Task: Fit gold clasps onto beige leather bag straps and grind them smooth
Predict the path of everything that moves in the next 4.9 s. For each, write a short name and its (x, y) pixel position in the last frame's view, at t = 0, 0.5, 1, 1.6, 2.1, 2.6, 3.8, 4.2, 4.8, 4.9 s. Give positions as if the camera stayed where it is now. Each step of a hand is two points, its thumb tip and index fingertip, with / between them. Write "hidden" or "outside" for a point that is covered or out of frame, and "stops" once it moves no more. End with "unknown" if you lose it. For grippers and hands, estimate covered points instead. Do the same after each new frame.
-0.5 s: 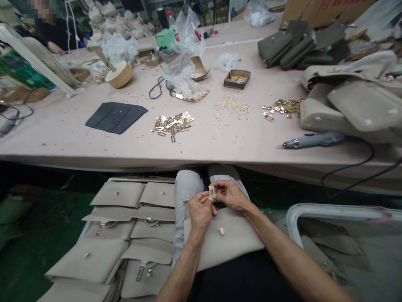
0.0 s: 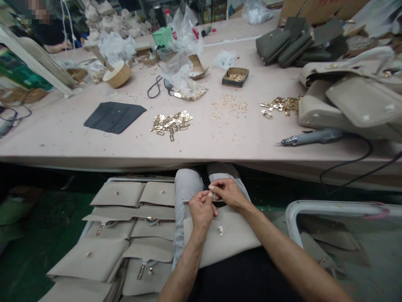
beige leather bag: (221, 235) (222, 236) (222, 235) (218, 230) (215, 229) (213, 213) hidden hidden (213, 206) (213, 228)
gold clasp frame: (212, 193) (214, 194) (214, 192) (210, 194) (206, 188) (202, 191) hidden hidden (203, 193) (201, 191)
gold slotted clasp plate: hidden hidden hidden hidden hidden hidden (185, 125) (192, 141) (190, 148) (192, 156)
left hand: (213, 191)/(212, 194) (215, 197)/(213, 192) (216, 196)/(212, 194) (214, 193)/(213, 195) (208, 191)/(208, 193) (203, 192)/(204, 195) unknown

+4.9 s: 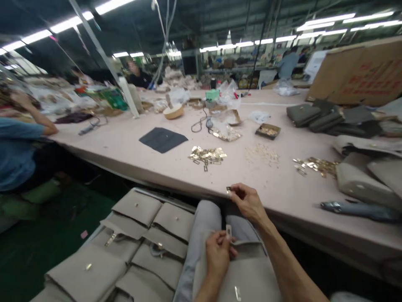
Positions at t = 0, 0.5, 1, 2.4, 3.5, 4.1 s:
beige leather bag: (239, 285) (243, 296) (242, 297) (245, 295) stops
gold slotted clasp plate: (229, 190) (236, 231) (234, 234) (237, 240) stops
left hand: (232, 233)/(232, 238) (235, 232)/(236, 230) (236, 236)/(237, 231) (237, 241)/(241, 238) (237, 243)/(241, 241) (241, 247)/(238, 235)
right hand: (229, 194)/(229, 192) (234, 225)/(233, 226) (232, 226)/(232, 227) (239, 238)/(233, 232) (241, 247)/(236, 240) (244, 245)/(237, 237)

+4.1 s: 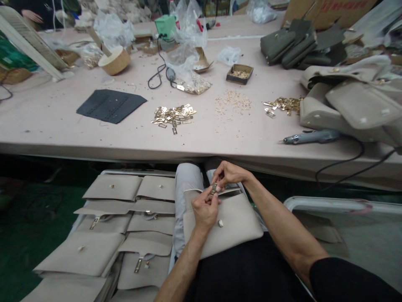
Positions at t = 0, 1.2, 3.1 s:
beige leather bag: (222, 225) (223, 226) (229, 207)
left hand: (217, 193)/(214, 185) (215, 192)/(210, 185) (211, 185)/(211, 187)
right hand: (218, 192)/(212, 187) (212, 185)/(207, 185) (276, 140)/(280, 135)

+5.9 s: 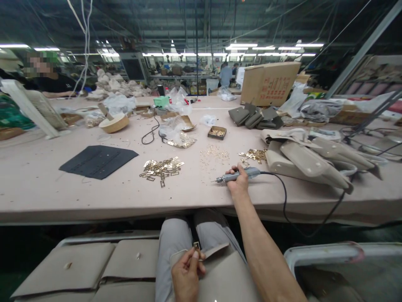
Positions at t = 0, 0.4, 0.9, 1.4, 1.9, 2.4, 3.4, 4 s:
beige leather bag: (215, 284) (215, 283) (215, 285) (215, 286) (215, 287) (215, 289) outside outside
gray corded rotary tool: hidden (235, 175) (233, 175) (234, 175) (234, 175) (234, 175) (222, 225) (220, 230)

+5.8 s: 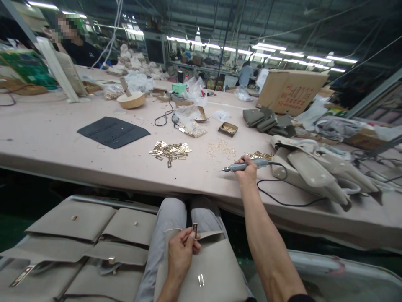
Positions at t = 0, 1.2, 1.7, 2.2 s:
beige leather bag: (202, 275) (204, 266) stops

